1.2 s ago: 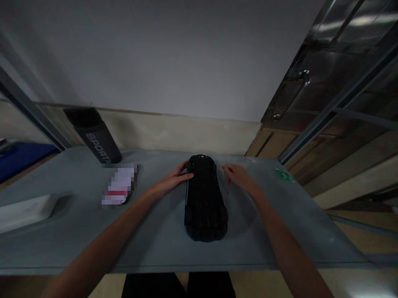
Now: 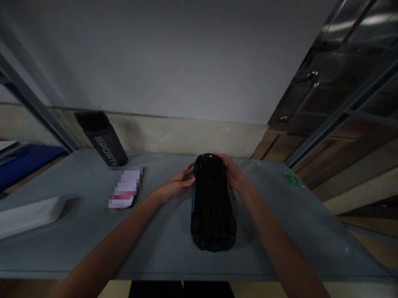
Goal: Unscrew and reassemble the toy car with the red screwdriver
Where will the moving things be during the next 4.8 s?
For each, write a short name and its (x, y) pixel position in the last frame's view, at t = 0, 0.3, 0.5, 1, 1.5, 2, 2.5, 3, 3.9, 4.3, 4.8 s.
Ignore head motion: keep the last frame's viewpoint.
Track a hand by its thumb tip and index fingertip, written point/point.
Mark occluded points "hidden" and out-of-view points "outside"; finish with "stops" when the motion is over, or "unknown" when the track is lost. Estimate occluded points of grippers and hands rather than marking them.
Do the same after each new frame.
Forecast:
black toy car chassis: (213, 201) (213, 201) (212, 201) (213, 202) (254, 199) (249, 202) stops
blue toy car body shell: hidden hidden hidden (202, 207) (211, 203) stops
right hand: (215, 156)/(208, 158) (216, 155)/(209, 155) (214, 159)/(211, 155) (207, 189)/(206, 162) (263, 186)/(251, 180) (250, 187)/(241, 186) stops

